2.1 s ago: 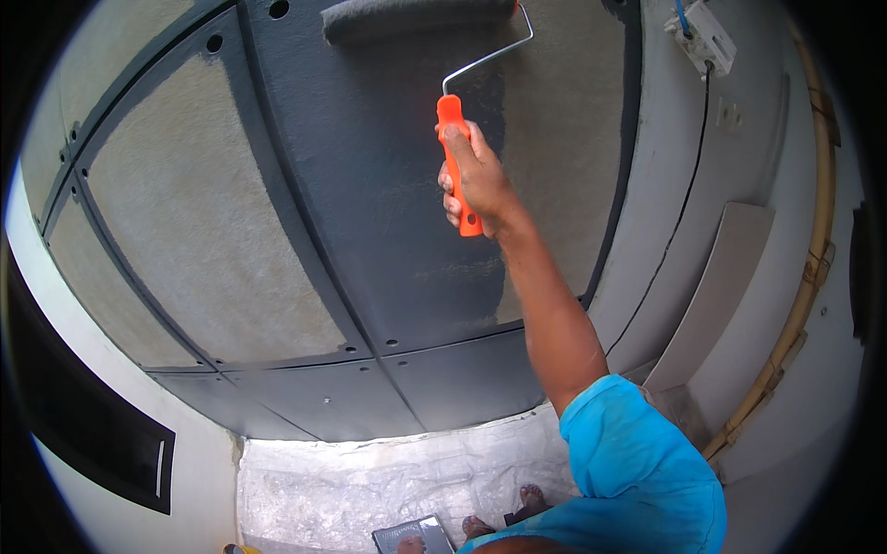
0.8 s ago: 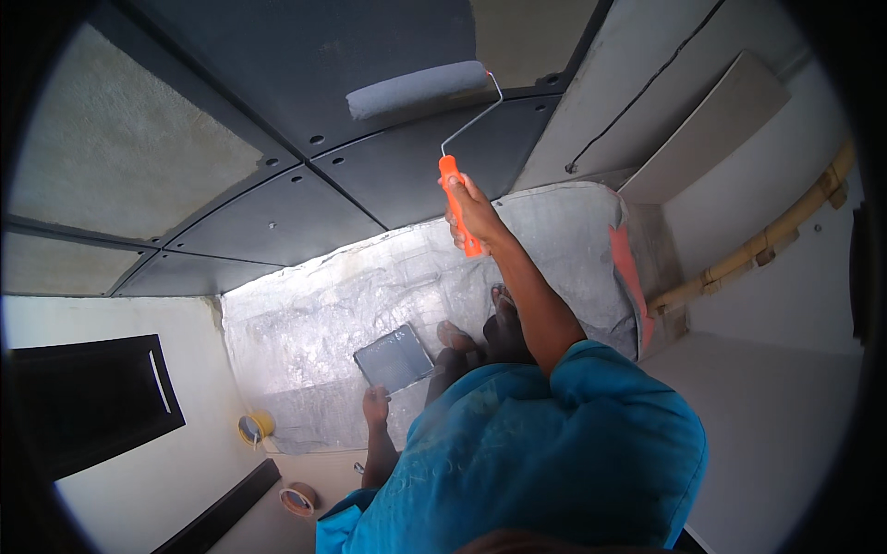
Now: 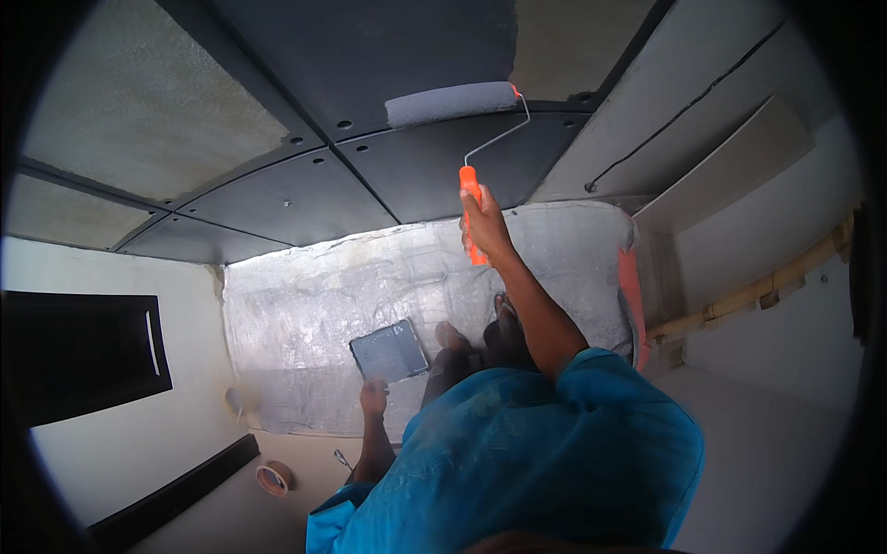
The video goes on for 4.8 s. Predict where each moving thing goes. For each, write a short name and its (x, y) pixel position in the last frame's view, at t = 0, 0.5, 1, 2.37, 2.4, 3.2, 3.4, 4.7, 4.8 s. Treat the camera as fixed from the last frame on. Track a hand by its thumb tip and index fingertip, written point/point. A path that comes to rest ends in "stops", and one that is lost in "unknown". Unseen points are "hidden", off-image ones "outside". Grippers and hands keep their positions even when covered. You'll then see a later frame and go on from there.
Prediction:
paint roller with orange handle: (467, 175) (424, 65) (422, 120) (497, 203) (496, 203) (505, 77) (509, 107) (532, 200) (528, 198)
left hand: (379, 378)/(381, 380) (386, 369)/(387, 373) (382, 377)/(383, 380) (382, 374)/(384, 378) (382, 374)/(384, 378) (394, 365)/(394, 370) (393, 368)/(393, 372) (406, 367)/(407, 369) (407, 368)/(407, 370)
right hand: (462, 190)/(461, 197) (412, 87)/(415, 91) (413, 137)/(412, 145) (495, 209)/(492, 217) (494, 206)/(490, 214) (508, 87)/(493, 101) (510, 111)/(497, 126) (531, 207)/(531, 215) (527, 204)/(526, 212)

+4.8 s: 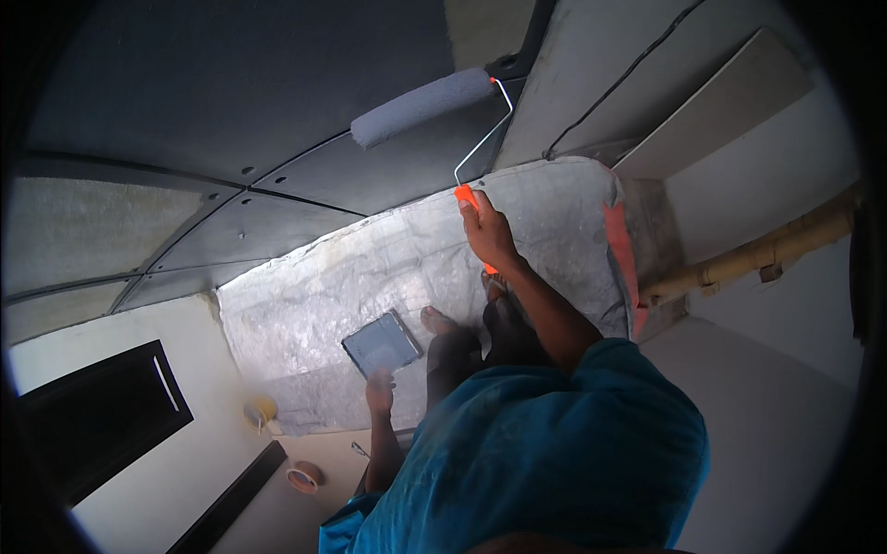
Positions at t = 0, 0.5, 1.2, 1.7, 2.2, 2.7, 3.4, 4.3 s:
paint roller with orange handle: (464, 193) (435, 174) outside hidden hidden (320, 13) (421, 183) hidden
left hand: (385, 372)/(387, 372) (384, 371)/(384, 374) (381, 337)/(380, 341) (385, 317)/(387, 318) (382, 331)/(383, 334) (379, 352)/(381, 355) (384, 368)/(386, 370) (385, 348)/(385, 352)
right hand: (463, 202)/(466, 208) (432, 180)/(432, 186) outside unknown

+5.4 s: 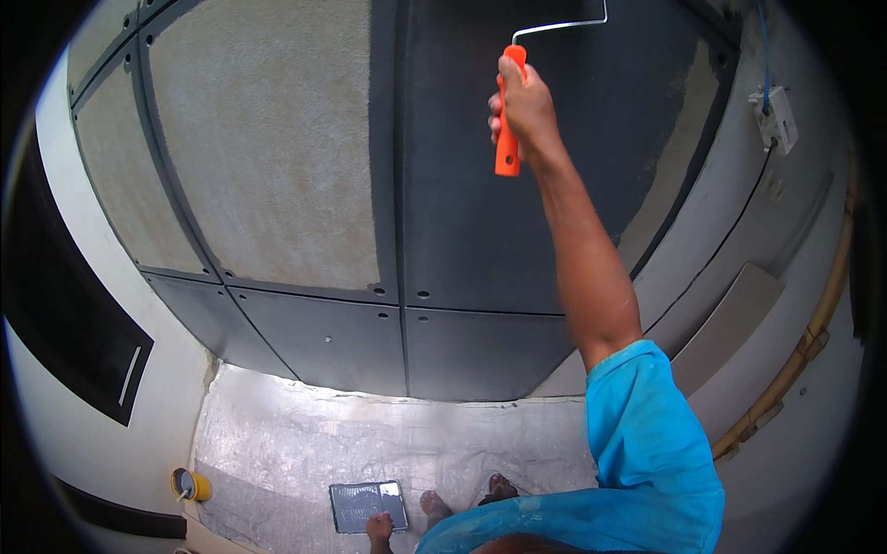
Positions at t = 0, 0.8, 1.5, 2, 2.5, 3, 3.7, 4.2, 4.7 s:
paint roller with orange handle: (514, 54) (477, 248) (456, 360) (468, 405) (482, 465) (428, 496) (435, 483) (408, 481) (362, 476)
gray paint tray: (367, 506) (367, 506) (367, 506) (367, 506) (367, 506) (367, 506) (377, 508) (373, 510) (358, 523)
left hand: (386, 512)/(386, 516) (379, 525)/(378, 529) (371, 541)/(373, 544) (388, 544)/(389, 548) outside (492, 546)/outside (328, 512)/(324, 510) (329, 516)/(330, 515) (340, 551)/(338, 549)
right hand: (502, 59)/(500, 84) (467, 249)/(466, 268) (449, 359)/(448, 372) (462, 407)/(462, 415) (483, 473)/(489, 473) (436, 496)/(444, 494) (437, 503)/(436, 484) (410, 501)/(408, 484) (372, 493)/(366, 481)

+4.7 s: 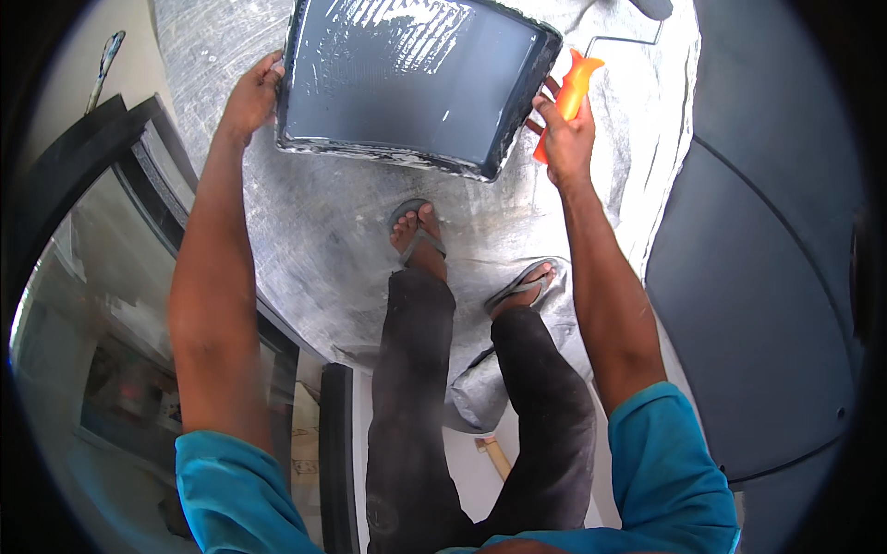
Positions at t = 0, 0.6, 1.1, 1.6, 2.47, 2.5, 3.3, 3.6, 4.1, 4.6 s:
paint roller with orange handle: (583, 68) outside outside outside outside outside (538, 50) (533, 92) (541, 88) (530, 73)
gray paint tray: (412, 80) (403, 10) outside outside outside stops
left hand: (281, 67)/(283, 54) (338, 106)/(328, 93) (476, 67)/(451, 67) (507, 55)/(488, 57) (455, 71)/(430, 76) (453, 71)/(430, 76) (419, 283)/(411, 275) (424, 373)/(415, 361) (427, 395)/(422, 383) (431, 401)/(429, 390)
right hand: (538, 101)/(560, 73) outside outside outside (503, 3)/(512, 27) (506, 11)/(514, 35) (537, 80)/(539, 98) (535, 111)/(547, 116) (537, 99)/(547, 99) (522, 81)/(541, 86)

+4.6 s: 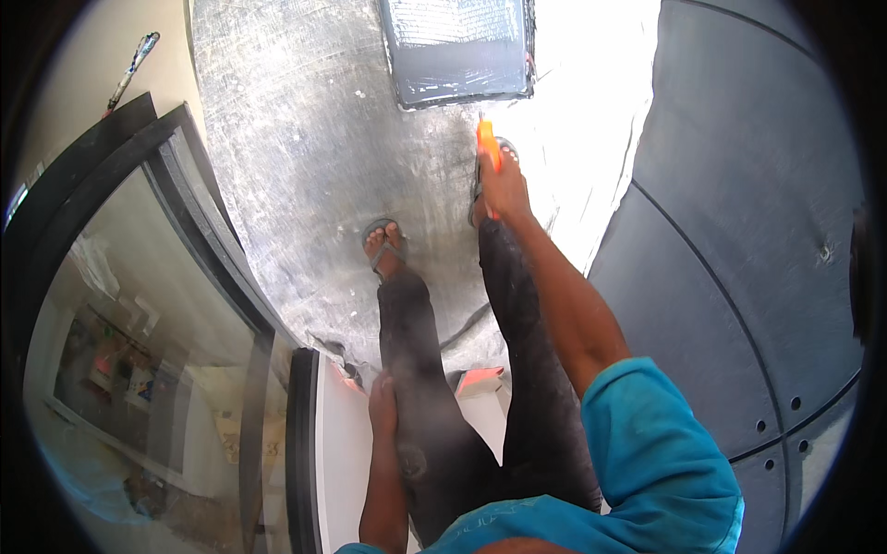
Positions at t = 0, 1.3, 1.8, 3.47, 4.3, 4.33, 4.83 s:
paint roller with orange handle: (485, 130) (488, 69) (479, 104) (645, 525) (646, 460) (649, 463) (670, 550)
left hand: (388, 378)/(387, 370) (376, 384)/(376, 375) (362, 399)/(363, 389) (280, 289)/(275, 263) (463, 411)/(444, 374) (460, 407)/(439, 370) (571, 364)/(556, 338)
right hand: (476, 139)/(494, 140) (483, 107)/(504, 110) (475, 129)/(475, 150) (626, 538)/(621, 526) (636, 470)/(631, 456) (638, 473)/(634, 459) (663, 553)/(664, 543)

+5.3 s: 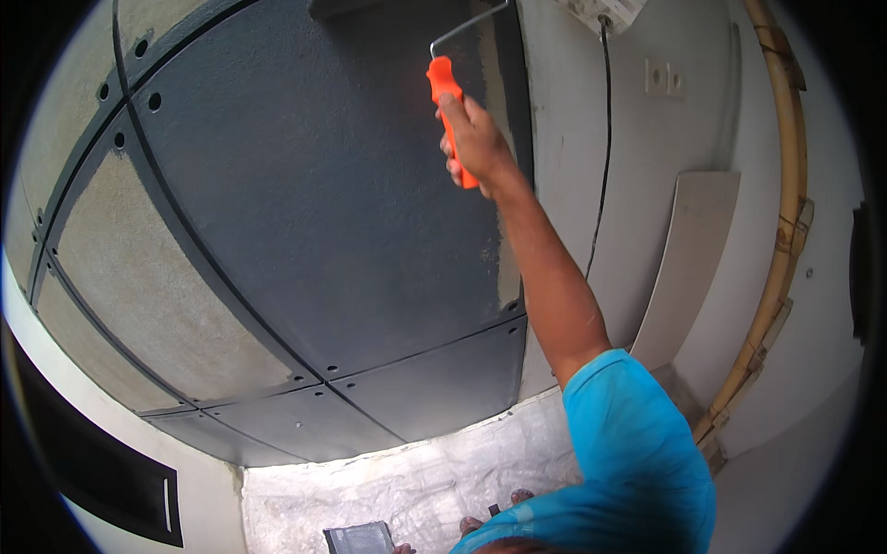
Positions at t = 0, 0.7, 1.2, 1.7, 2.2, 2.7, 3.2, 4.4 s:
paint roller with orange handle: (441, 68) (497, 291) (503, 375) (502, 374) (506, 387) (508, 389) (505, 354) (485, 190)
left hand: (410, 539)/(414, 535) (397, 547)/(399, 550) (406, 551)/outside outside (413, 553)/outside outside outside (419, 537)/(418, 536)
right hand: (445, 92)/(441, 119) (503, 309)/(496, 324) (507, 388)/(505, 401) (505, 390)/(506, 400) (508, 401)/(511, 410) (510, 401)/(511, 407) (508, 372)/(511, 378) (492, 211)/(482, 228)

